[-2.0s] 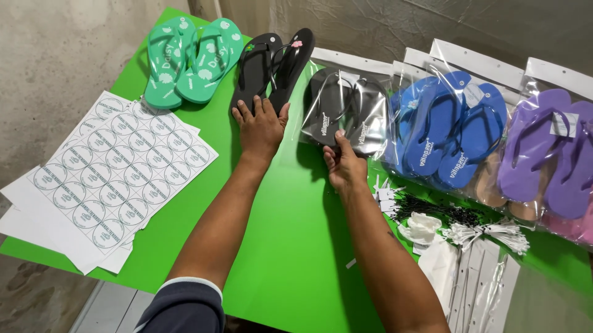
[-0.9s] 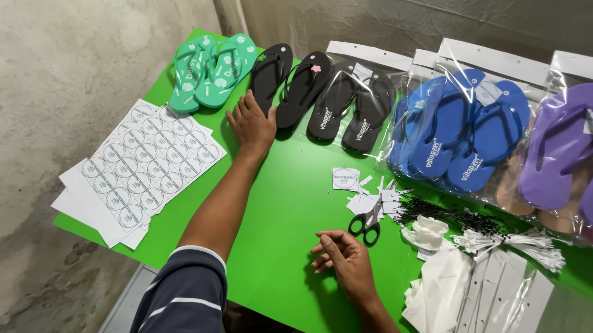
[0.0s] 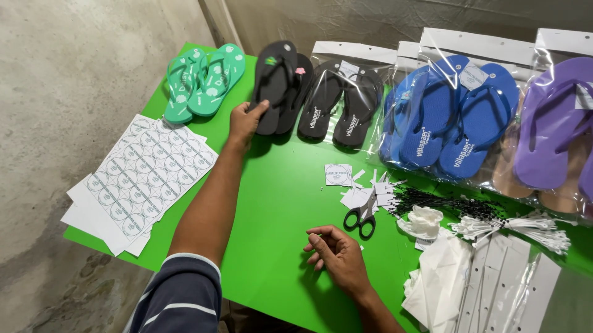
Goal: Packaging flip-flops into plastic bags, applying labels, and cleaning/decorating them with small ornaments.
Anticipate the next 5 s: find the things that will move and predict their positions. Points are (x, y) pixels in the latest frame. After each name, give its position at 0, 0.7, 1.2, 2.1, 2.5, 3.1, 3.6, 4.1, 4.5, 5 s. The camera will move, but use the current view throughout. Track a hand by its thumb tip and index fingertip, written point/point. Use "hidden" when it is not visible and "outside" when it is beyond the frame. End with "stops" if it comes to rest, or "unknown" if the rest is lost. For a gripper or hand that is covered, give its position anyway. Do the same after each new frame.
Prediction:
black flip-flop with green flower: (273, 86) (271, 84) (256, 160) (326, 209) (328, 228) (323, 203) (314, 197) (320, 195) (344, 201) (335, 204)
black flip-flop with pink flower: (293, 95) (289, 96) (282, 161) (278, 156) stops
crumpled white tissue: (422, 222) (422, 222) (422, 222) (422, 222) (422, 222) (422, 222) (435, 192) (417, 164) (408, 162) (344, 165)
left hand: (268, 104)/(262, 107) (287, 121)/(268, 103) (257, 175)/(245, 176) (332, 190)/(329, 189) (343, 207)/(338, 209) (336, 196)/(335, 196) (311, 178)/(328, 183) (331, 178)/(332, 185) (357, 205)/(353, 193) (353, 209)/(346, 195)
right hand: (311, 238)/(307, 236) (307, 244)/(306, 238) (305, 245)/(303, 238) (331, 223)/(342, 215) (358, 215)/(355, 209) (403, 220)/(443, 202) (426, 195)/(442, 181) (404, 144)/(397, 146) (415, 153)/(398, 150) (340, 167)/(339, 157)

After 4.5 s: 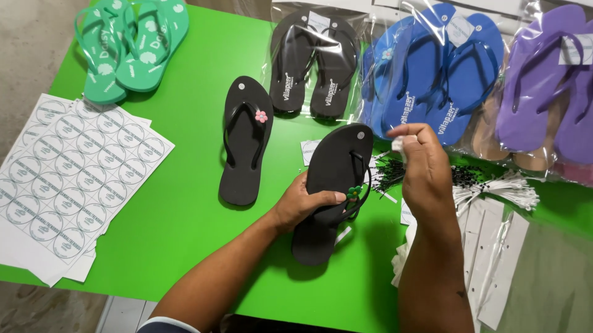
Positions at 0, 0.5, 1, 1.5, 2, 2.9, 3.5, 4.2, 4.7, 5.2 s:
black flip-flop with green flower: (331, 192) (322, 197) (320, 191) (320, 192) (326, 201) (325, 198) (325, 199) (315, 182) (308, 180) (318, 192)
crumpled white tissue: (403, 144) (330, 153) (308, 187) (318, 174) (347, 146) (329, 173) (378, 134) (359, 146) (328, 154) (349, 134)
left hand: (346, 196)/(339, 182) (341, 201)/(332, 184) (335, 207)/(326, 184) (332, 211)/(327, 185) (340, 222)/(338, 196) (335, 216)/(332, 191) (335, 217)/(333, 192) (338, 203)/(330, 180) (323, 200)/(324, 177) (333, 216)/(336, 194)
right hand: (413, 135)/(392, 131) (326, 157)/(324, 145) (309, 190)/(309, 180) (323, 178)/(325, 167) (342, 150)/(352, 142) (333, 179)/(335, 167) (369, 139)/(382, 134) (356, 150)/(369, 139) (323, 160)/(324, 148) (344, 140)/(351, 128)

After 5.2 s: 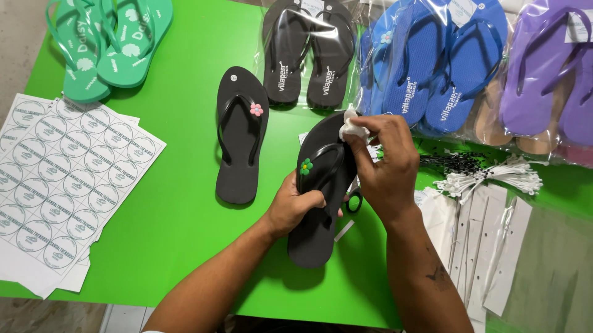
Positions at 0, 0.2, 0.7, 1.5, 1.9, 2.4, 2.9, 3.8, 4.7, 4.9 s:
black flip-flop with green flower: (322, 188) (324, 190) (318, 179) (307, 169) (289, 159) (301, 166) (297, 162) (276, 151) (265, 144) (253, 140)
crumpled white tissue: (353, 126) (367, 122) (354, 137) (335, 162) (313, 175) (346, 148) (315, 181) (305, 204) (284, 184) (274, 196)
left hand: (338, 213)/(340, 189) (333, 207)/(338, 185) (309, 164)/(334, 158) (298, 153)/(307, 172) (266, 144)/(284, 149) (272, 144)/(316, 159) (270, 148)/(311, 157) (238, 133)/(290, 140) (229, 135)/(281, 143) (224, 132)/(273, 135)
right hand: (348, 132)/(355, 120) (359, 125)/(369, 114) (356, 140)/(355, 127) (332, 150)/(317, 168) (306, 171)/(308, 173) (341, 140)/(331, 132) (323, 150)/(305, 176) (303, 204)/(305, 187) (285, 187)/(281, 177) (279, 199)/(273, 192)

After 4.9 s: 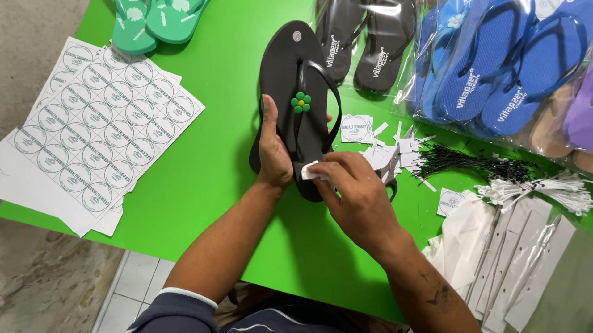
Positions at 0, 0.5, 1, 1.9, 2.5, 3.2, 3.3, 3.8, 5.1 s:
black flip-flop with green flower: (298, 111) (313, 117) (297, 110) (305, 112) (350, 154) (353, 164) (353, 165) (349, 168) (338, 192)
black flip-flop with pink flower: (258, 130) (258, 130) (258, 130) (258, 130) (258, 130) (258, 130) (258, 130) (258, 130) (308, 90)
crumpled white tissue: (312, 171) (314, 177) (328, 177) (375, 141) (401, 170) (404, 167) (405, 168) (394, 157) (373, 181)
left hand: (271, 99)/(320, 108) (274, 101)/(326, 116) (265, 100)/(315, 104) (282, 99)/(322, 108) (352, 151)/(358, 146) (348, 138)/(349, 134) (349, 138)/(350, 134) (325, 118)/(333, 142) (287, 90)/(255, 83)
right hand: (317, 175)/(312, 167) (313, 182)/(312, 173) (327, 185)/(327, 177) (377, 140)/(366, 134) (392, 127)/(379, 148) (399, 120)/(388, 123) (397, 120)/(386, 124) (396, 128)/(384, 156) (372, 134)/(355, 141)

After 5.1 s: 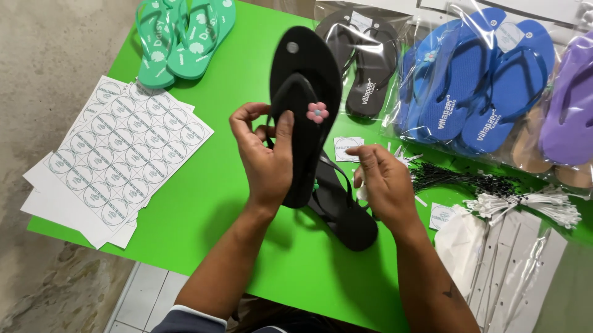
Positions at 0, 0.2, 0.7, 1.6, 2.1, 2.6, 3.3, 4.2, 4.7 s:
black flip-flop with green flower: (332, 202) (343, 206) (307, 216) (300, 184) stops
black flip-flop with pink flower: (302, 113) (331, 106) (346, 98) (370, 152) (379, 173) (375, 171) (363, 169) (360, 184) (361, 186)
crumpled white tissue: (362, 191) (368, 175) (389, 169) (435, 158) (437, 177) (434, 176) (446, 137) (379, 160) (403, 147)
left hand: (284, 113)/(257, 108) (312, 108)/(280, 89) (333, 97)/(310, 63) (381, 127)/(373, 113) (391, 152)/(395, 131) (391, 144)/(400, 143) (398, 168)/(390, 134) (394, 184)/(396, 137) (396, 189)/(400, 141)
right hand: (359, 149)/(345, 157) (346, 173)/(362, 163) (350, 170)/(354, 181) (420, 131)/(417, 139) (405, 153)/(409, 167) (416, 145)/(417, 156) (446, 137)/(453, 110) (382, 155)/(381, 148) (402, 150)/(406, 139)

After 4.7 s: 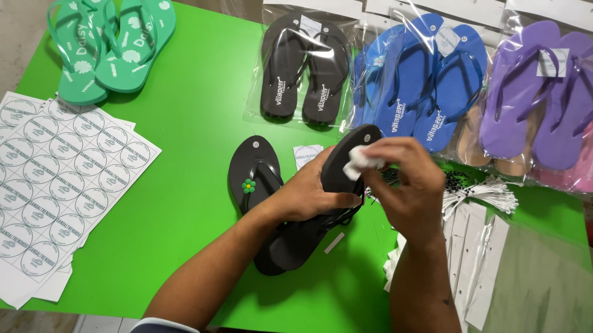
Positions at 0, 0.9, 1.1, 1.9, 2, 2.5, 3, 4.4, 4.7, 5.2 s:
black flip-flop with pink flower: (324, 199) (327, 196) (327, 194) (323, 185) (325, 187) (320, 181) (310, 175) (313, 168) (311, 168) (315, 180)
crumpled white tissue: (361, 161) (401, 140) (383, 146) (390, 139) (380, 141) (363, 157) (345, 164) (339, 166) (394, 137) (362, 146)
left hand: (359, 201)/(358, 151) (363, 202)/(363, 158) (362, 195)/(361, 153) (349, 157)/(349, 156) (351, 159)/(350, 159) (335, 136)/(353, 146) (301, 117)/(325, 135) (304, 117)/(326, 126) (311, 116)/(330, 131) (330, 129)/(348, 142)
right hand: (360, 163)/(363, 154) (403, 144)/(414, 140) (386, 147)/(393, 141) (383, 140)/(403, 130) (375, 142)/(392, 133) (363, 162)/(365, 151) (351, 165)/(356, 146) (341, 164)/(351, 160) (382, 140)/(393, 136) (357, 150)/(364, 149)

